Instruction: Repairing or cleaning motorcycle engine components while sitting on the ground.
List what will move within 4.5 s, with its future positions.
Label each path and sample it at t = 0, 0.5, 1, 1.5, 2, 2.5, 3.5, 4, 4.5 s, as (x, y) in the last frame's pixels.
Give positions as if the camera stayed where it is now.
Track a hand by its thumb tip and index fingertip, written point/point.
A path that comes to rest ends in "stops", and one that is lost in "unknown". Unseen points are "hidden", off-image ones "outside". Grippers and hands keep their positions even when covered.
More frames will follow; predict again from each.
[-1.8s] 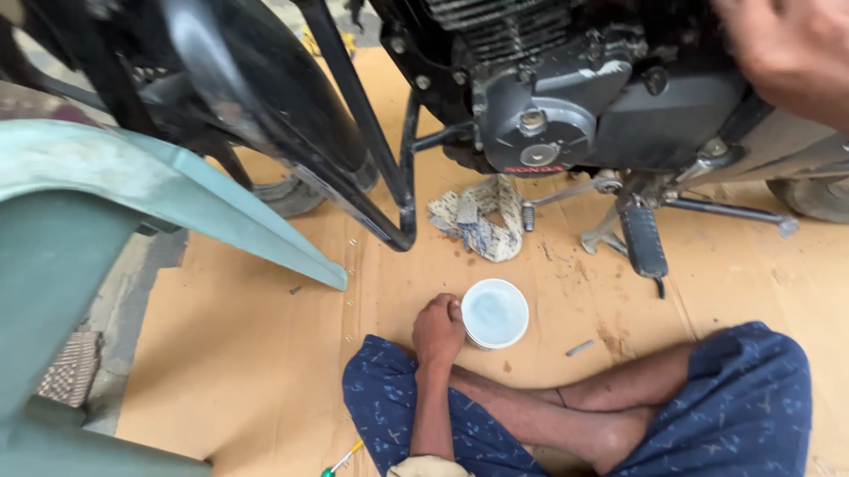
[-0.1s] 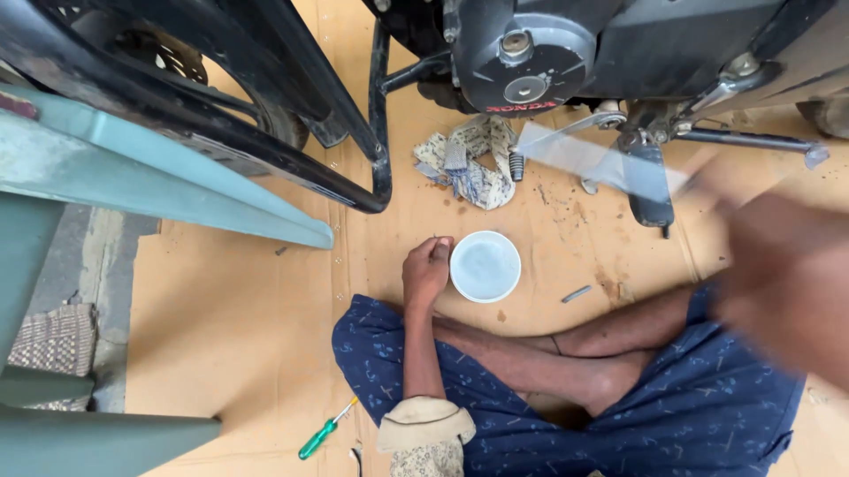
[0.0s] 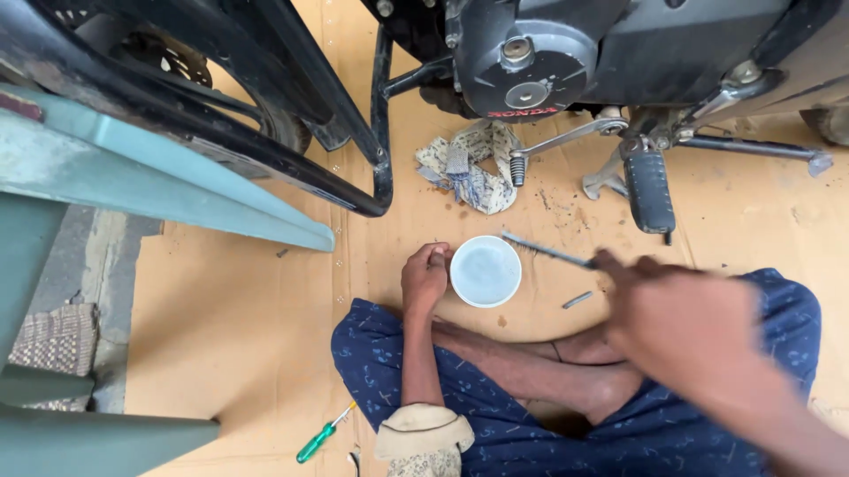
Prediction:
black-handled cleaning brush: (553, 253) (484, 274) (505, 283) stops
white patterned cloth rag: (472, 166) (472, 166) (472, 166) (461, 154) (573, 219) outside outside outside outside
left hand: (441, 244)/(447, 243) (439, 248)/(439, 247) (437, 248)/(435, 247) (432, 240)/(428, 239) (428, 239)/(428, 233) (422, 230)/(420, 226) (419, 241)/(414, 234) (427, 247)/(426, 237) (416, 229)/(416, 219)
right hand: (624, 300)/(610, 256) (502, 282)/(492, 269) (510, 209)/(517, 205) (483, 169)/(486, 162) (581, 249)/(590, 243) outside outside outside (595, 21)/outside

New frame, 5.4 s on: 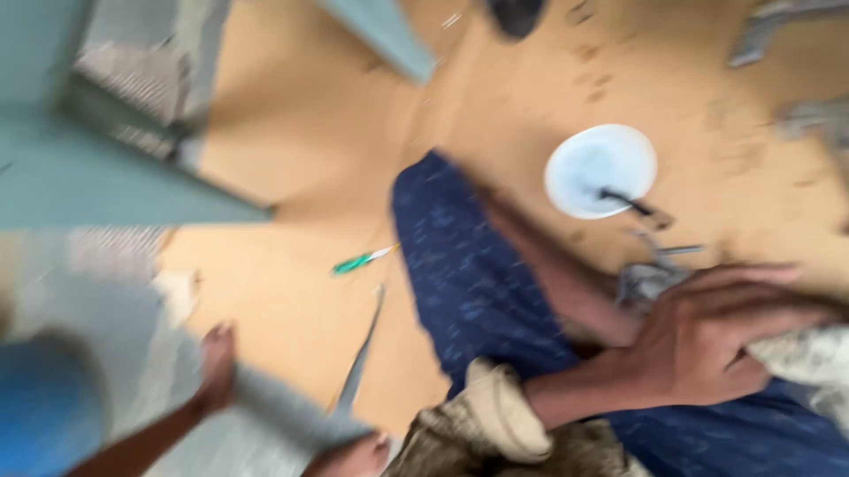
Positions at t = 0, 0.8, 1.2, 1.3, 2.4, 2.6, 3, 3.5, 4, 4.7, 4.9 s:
white patterned cloth rag: (796, 360) (763, 322) (767, 332) (762, 335) (738, 283) (740, 278) (751, 216) outside outside hidden hidden
green-handled screwdriver: (365, 260) (380, 258) (381, 250) (347, 250) (704, 372) (701, 366) (795, 368) outside outside hidden hidden
left hand: (760, 351)/(803, 317) (389, 246)/(383, 223) (379, 254)/(377, 249) (379, 256)/(378, 250) (722, 343)/(739, 313) (733, 342)/(745, 322) (751, 290)/(792, 288) outside outside unknown
right hand: (739, 362)/(760, 348) (832, 378)/(836, 380) (843, 362)/(829, 331) (828, 360)/(815, 327) (795, 343)/(820, 321) (810, 344)/outside (706, 377)/(793, 298) (832, 337)/outside outside unknown

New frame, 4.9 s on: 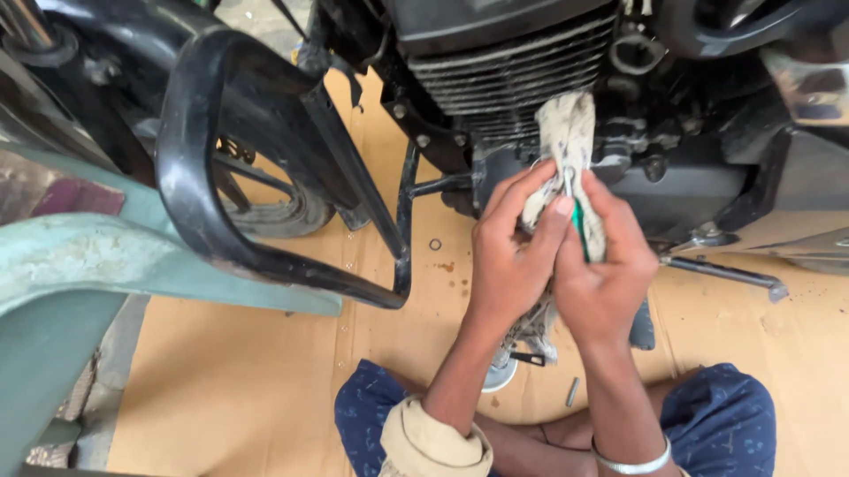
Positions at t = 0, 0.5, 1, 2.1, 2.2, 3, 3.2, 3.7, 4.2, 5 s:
white patterned cloth rag: (564, 152) (555, 143) (515, 150) (464, 171) (453, 167) (450, 176) (452, 177) (441, 179) (462, 195) (494, 196)
green-handled screwdriver: (574, 209) (524, 195) (487, 198) (472, 203) (475, 207) (476, 215) (478, 220) (475, 216) (505, 255) (518, 233)
left hand: (563, 205)/(554, 168) (541, 146)/(555, 160) (499, 161)/(518, 162) (463, 180)/(474, 180) (465, 179)/(477, 173) (465, 191)/(476, 195) (468, 189)/(479, 191) (464, 180)/(475, 183) (414, 137)/(434, 136) (478, 208)/(484, 188)
right hand: (567, 214)/(585, 179) (515, 205)/(536, 163) (475, 212)/(505, 157) (467, 226)/(462, 173) (470, 227)/(462, 177) (471, 230)/(461, 185) (473, 234)/(467, 190) (471, 222)/(459, 184) (499, 283)/(499, 225) (521, 246)/(511, 199)

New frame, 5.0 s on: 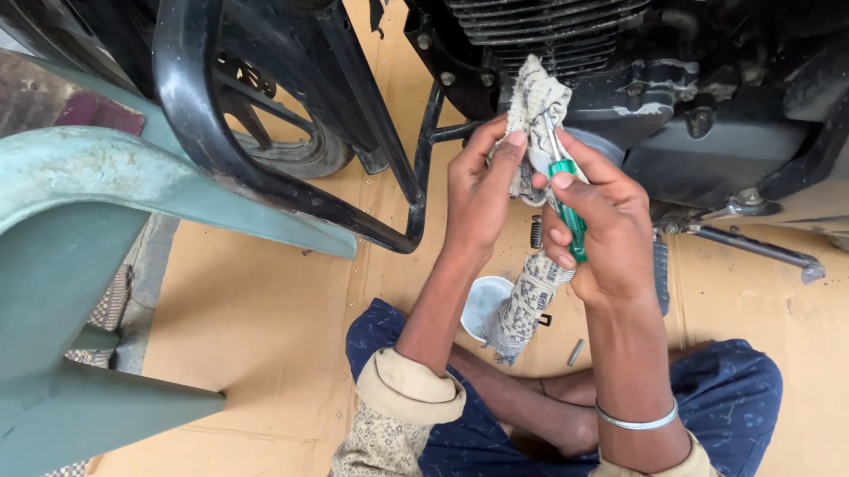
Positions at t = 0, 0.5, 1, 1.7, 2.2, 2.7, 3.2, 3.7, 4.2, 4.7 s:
white patterned cloth rag: (537, 126) (526, 118) (514, 130) (552, 177) (617, 110) (617, 106) (541, 278) (521, 295) (531, 134) (566, 162)
green-handled screwdriver: (560, 167) (542, 165) (541, 190) (590, 183) (623, 168) (621, 160) (611, 145) (581, 141) (539, 194) (591, 226)
left hand: (518, 140)/(528, 118) (526, 132)/(524, 101) (531, 148)/(500, 85) (572, 126)/(566, 92) (622, 122)/(607, 70) (623, 116)/(617, 66) (616, 103)/(622, 116) (576, 106)/(578, 131) (536, 161)/(534, 121) (519, 119)/(538, 132)
right hand: (561, 180)/(555, 131) (538, 175)/(533, 128) (540, 155)/(520, 120) (595, 152)/(586, 148) (630, 160)/(618, 110) (624, 156)/(616, 105) (600, 143)/(616, 87) (563, 143)/(550, 114) (525, 203)/(535, 143) (571, 243)/(577, 177)

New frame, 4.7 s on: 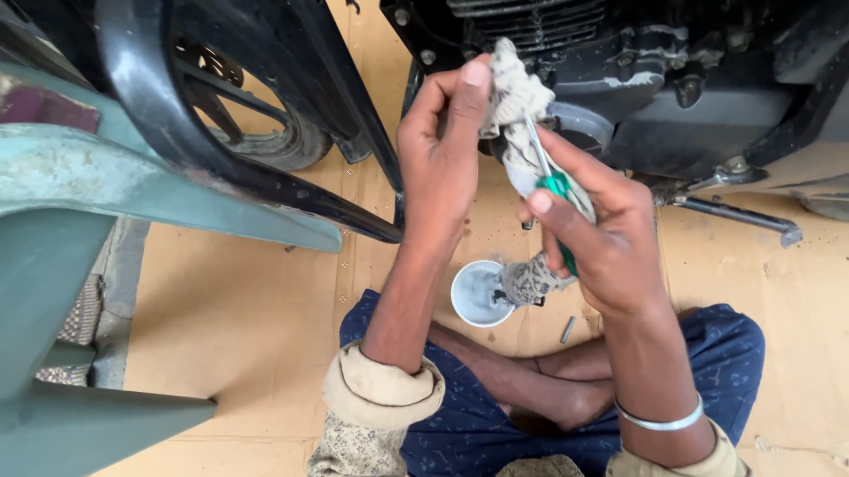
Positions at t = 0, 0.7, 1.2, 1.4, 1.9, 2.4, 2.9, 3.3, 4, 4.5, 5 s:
white patterned cloth rag: (521, 119) (643, 164) (656, 234) (600, 253) (608, 298) (600, 247) (640, 245) (617, 233) (585, 142) (556, 126) (469, 52)
green-handled screwdriver: (550, 180) (679, 232) (704, 270) (708, 294) (717, 336) (707, 326) (629, 298) (629, 285) (598, 212) (583, 196) hidden
left hand: (472, 79)/(493, 93) (654, 166)/(628, 111) (629, 173)/(608, 192) (620, 250)/(606, 216) (541, 303)/(543, 291) (598, 238)/(606, 218) (595, 287)/(641, 251) (586, 239)/(583, 259) (589, 141)/(600, 129) (524, 47)/(552, 47) outside
right hand: (532, 197)/(534, 133) (653, 249)/(679, 194) (699, 295)/(720, 250) (714, 306)/(735, 256) (719, 349)/(725, 319) (708, 349)/(706, 327) (626, 322)/(628, 282) (617, 303)/(629, 260) (574, 224)/(611, 129) (604, 159)/(585, 72) (475, 71)/(465, 0)

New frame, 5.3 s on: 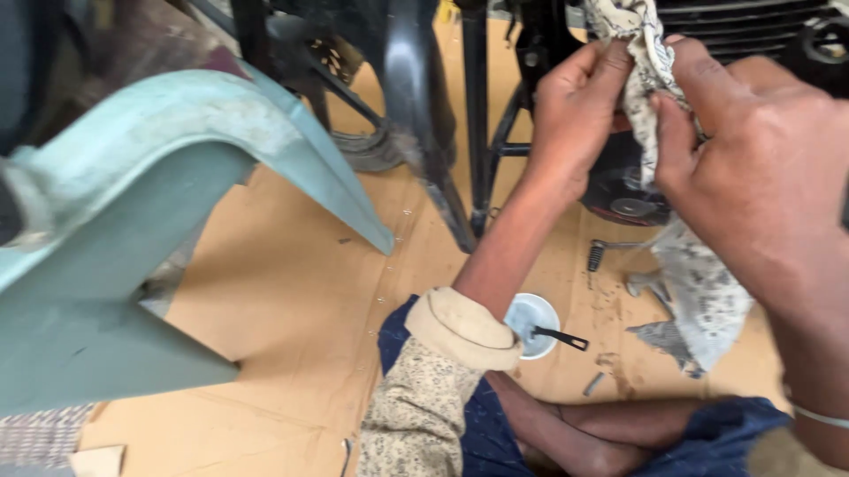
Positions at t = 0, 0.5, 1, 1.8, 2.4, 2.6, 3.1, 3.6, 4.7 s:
white patterned cloth rag: (650, 99) (696, 259) (715, 267) (712, 104) (601, 157) (566, 144) (577, 131) (584, 122) (588, 149)
left hand: (617, 41)/(639, 53) (602, 44)/(602, 25) (653, 49)/(664, 64) (707, 117)/(689, 63) (599, 81)/(571, 26) (580, 75)/(558, 25) (595, 87)/(580, 26) (595, 74)/(577, 17) (642, 74)/(633, 22)
right hand: (659, 98)/(667, 43) (668, 72)/(666, 20) (728, 108)/(738, 69) (749, 169)/(741, 96) (599, 111)/(582, 98) (567, 107)/(549, 89) (583, 119)/(572, 83) (590, 102)/(568, 80) (603, 92)/(598, 102)

